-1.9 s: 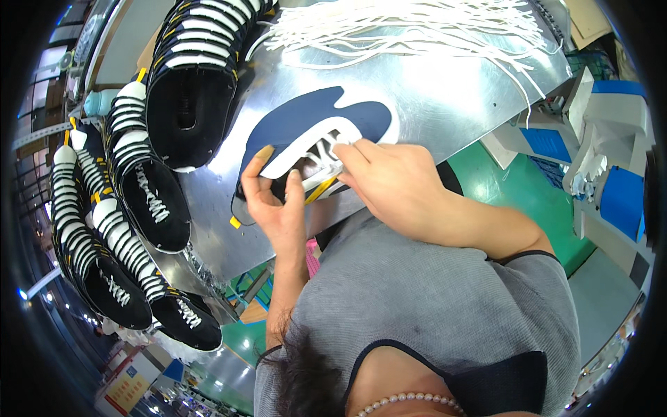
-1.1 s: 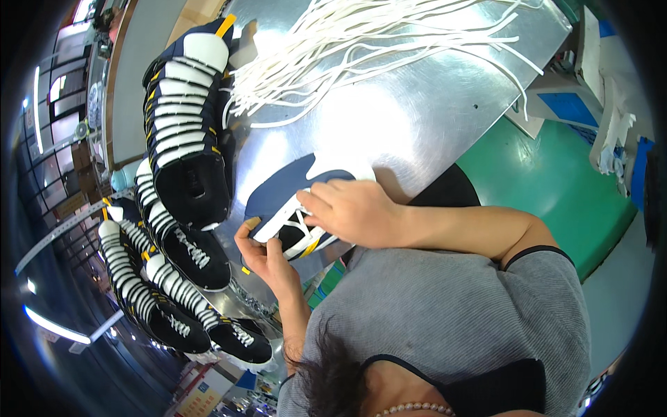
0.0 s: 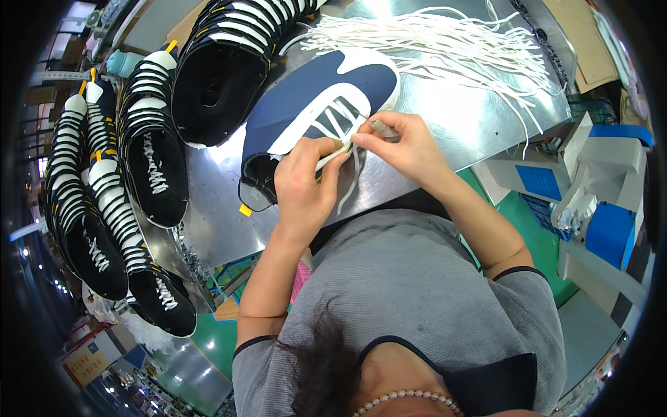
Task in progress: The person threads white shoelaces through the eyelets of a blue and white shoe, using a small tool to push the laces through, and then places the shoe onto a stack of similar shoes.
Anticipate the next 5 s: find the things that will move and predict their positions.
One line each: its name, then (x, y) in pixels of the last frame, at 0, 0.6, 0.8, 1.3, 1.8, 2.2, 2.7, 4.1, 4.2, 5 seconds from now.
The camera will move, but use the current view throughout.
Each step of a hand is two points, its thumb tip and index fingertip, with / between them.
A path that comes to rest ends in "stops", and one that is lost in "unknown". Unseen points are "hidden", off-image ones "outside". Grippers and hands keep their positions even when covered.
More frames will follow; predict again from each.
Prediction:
blue and white shoe upper: (318, 123) (324, 122) (327, 121) (323, 139) (324, 138) (325, 138) (328, 141) (332, 151) (326, 153) (321, 155)
white shoelace: (342, 127) (324, 132) (331, 144) (341, 134) (346, 133) (354, 132) (354, 138) (354, 156) (351, 155) (351, 162)
small lacing awl: (381, 129) (365, 168) (374, 219) (369, 130) (376, 135) (386, 138) (376, 161) (405, 80) (408, 70) (365, 138)
left hand: (342, 155)/(333, 149) (315, 158)/(300, 150) (314, 156)/(302, 139) (341, 165)/(334, 149) (350, 166)/(335, 146) (355, 155)/(336, 150) (358, 165)/(340, 158) (346, 178)/(341, 167) (345, 178)/(335, 156) (340, 151)/(319, 130)
right hand: (358, 140)/(365, 137) (345, 175)/(347, 168) (361, 228)/(358, 221) (353, 138)/(352, 130) (357, 141)/(359, 131) (370, 142)/(375, 127) (372, 158)/(380, 152) unknown

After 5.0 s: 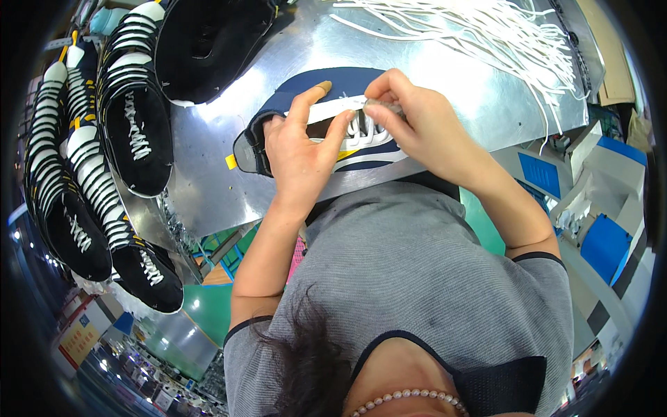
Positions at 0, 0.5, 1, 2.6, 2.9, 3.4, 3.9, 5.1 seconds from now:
blue and white shoe upper: (328, 120) (331, 123) (329, 116) (342, 108) (341, 112) (343, 111) (343, 112) (348, 122)
white shoelace: (363, 130) (359, 134) (353, 121) (360, 106) (358, 107) (354, 104) (362, 105) (364, 116)
small lacing awl: (384, 106) (391, 92) (398, 78) (385, 144) (380, 120) (385, 115) (378, 144) (400, 57)
left hand: (351, 117)/(327, 91) (340, 120)/(325, 92) (326, 115)/(310, 85) (334, 145)/(329, 127) (347, 142)/(335, 124) (352, 140)/(336, 124) (353, 137)/(336, 129) (346, 173)/(334, 145)
right hand: (366, 109)/(372, 94) (364, 112)/(369, 96) (388, 93)/(386, 77) (364, 152)/(368, 150) (347, 128)/(355, 134) (353, 117)/(363, 129) (377, 147)/(381, 146) (394, 64)/(389, 58)

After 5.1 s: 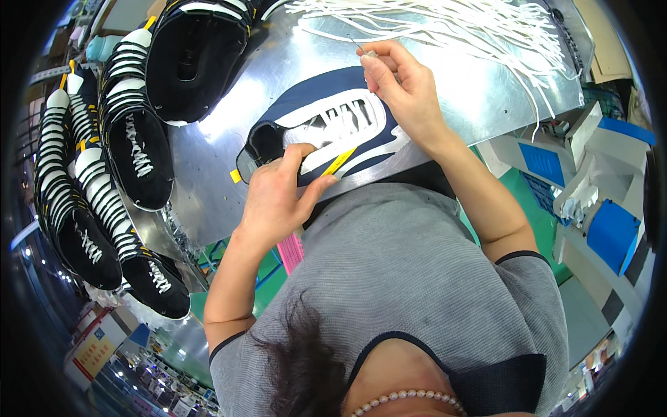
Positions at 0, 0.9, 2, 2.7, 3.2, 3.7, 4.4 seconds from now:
blue and white shoe upper: (323, 127) (181, 187) (137, 144) stops
white shoelace: (339, 120) hidden (135, 144) stops
small lacing awl: (370, 57) (350, 120) (340, 43) (358, 101) (307, 98) (320, 95) (325, 125)
blue and white shoe upper: (194, 66) (194, 66) (144, 136) (254, 163) (265, 151) (265, 140) (274, 137)
white shoelace: hidden hidden (319, 45) (337, 99) (328, 148) (305, 123) (307, 144)
left hand: (328, 176)/(314, 150) (179, 204)/(173, 187) (122, 180)/(111, 182) (227, 184)/(216, 172) (256, 157)/(247, 140) (258, 114)/(291, 112) (277, 126)/(289, 125)
right hand: (363, 65)/(360, 59) (334, 99)/(327, 105) (340, 49)/(338, 39) (343, 120)/(332, 105) (286, 113)/(280, 103) (288, 110)/(287, 87) (307, 137)/(312, 113)

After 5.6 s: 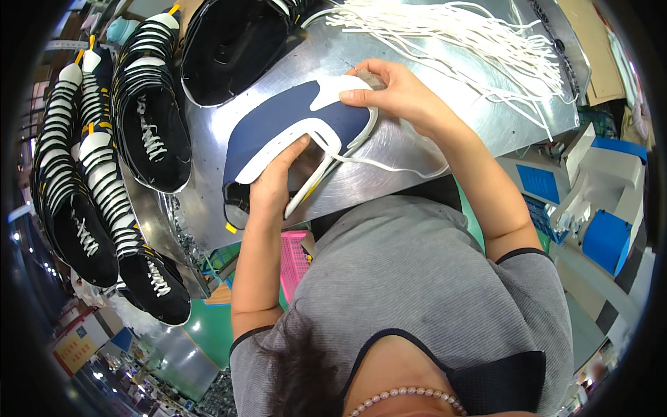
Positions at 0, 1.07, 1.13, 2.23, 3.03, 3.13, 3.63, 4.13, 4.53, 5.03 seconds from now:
small lacing awl: (371, 80) (353, 133) (355, 130) (365, 101) (371, 139) (369, 137) (388, 107) (410, 73) (402, 88) (408, 86)
blue and white shoe upper: (302, 144) (291, 104) (290, 97) (300, 131) (309, 129) (308, 130) (317, 134) (312, 120) (307, 122) (313, 127)
white shoelace: (370, 163) (318, 120) (319, 117) (345, 117) (339, 119) (338, 120) (338, 111) (382, 147) (369, 162) (369, 162)
left hand: (304, 137)/(297, 127) (310, 142)/(302, 126) (305, 137)/(296, 123) (322, 153)/(311, 137) (333, 128)/(325, 128) (331, 130)/(324, 127) (337, 147)/(341, 128) (325, 154)/(338, 137) (332, 145)/(334, 146) (319, 136)/(318, 132)
right hand: (340, 102)/(345, 81) (336, 147)/(338, 143) (338, 148)/(342, 143) (341, 113)/(338, 106) (362, 140)/(366, 135) (360, 140)/(365, 135) (353, 143)/(358, 130) (387, 89)/(392, 73) (371, 108)/(369, 80) (380, 90)/(378, 82)

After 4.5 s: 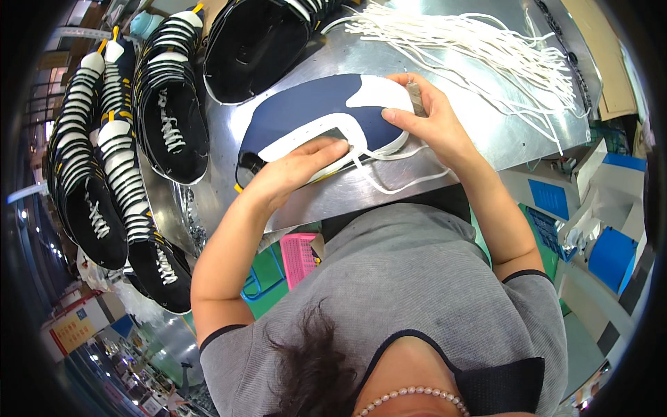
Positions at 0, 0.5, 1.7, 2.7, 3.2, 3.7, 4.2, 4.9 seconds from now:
small lacing awl: (415, 96) (421, 95) (453, 83) (417, 90) (415, 118) (425, 128) hidden hidden
blue and white shoe upper: (323, 125) (329, 130) (370, 107) (372, 116) (362, 126) (363, 128) (348, 136) (346, 147)
white shoelace: (380, 167) (381, 168) (395, 117) (406, 116) (401, 140) (410, 147) (391, 150) (383, 139)
left hand: (346, 149)/(348, 150) (334, 139)/(333, 136) (305, 113)/(303, 106) (389, 92)/(389, 107) (376, 119)/(373, 117) (381, 123)/(379, 125) (349, 127)/(351, 155) (323, 169)/(326, 156)
right hand: (384, 114)/(384, 87) (393, 97)/(393, 90) (431, 84)/(443, 72) (396, 99)/(407, 78) (399, 126)/(407, 106) (411, 125)/(410, 126) (398, 119)/(401, 111) (372, 96)/(373, 94)

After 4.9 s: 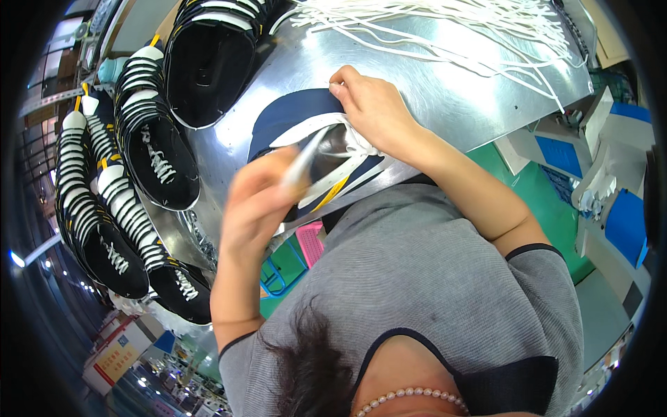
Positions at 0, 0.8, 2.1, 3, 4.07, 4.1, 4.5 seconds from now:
small lacing awl: hidden (359, 164) (379, 139) (347, 109) (361, 150) (361, 149) (402, 133)
blue and white shoe upper: (318, 146) (321, 144) (301, 131) (305, 135) (306, 135) (306, 134) (310, 149)
white shoelace: (339, 141) (338, 147) (326, 129) (321, 111) (333, 111) (332, 112) (356, 148)
left hand: (280, 187)/(282, 172) (328, 169)/(309, 150) (309, 151)/(299, 136) (332, 154)/(316, 145) (336, 152)/(318, 140) (335, 152)/(318, 141) (344, 175)/(324, 169)
right hand: (333, 87)/(336, 83) (359, 165)/(357, 152) (350, 162)/(355, 154) (321, 118)/(326, 118) (353, 152)/(361, 146) (352, 152)/(359, 145) (382, 144)/(383, 128)

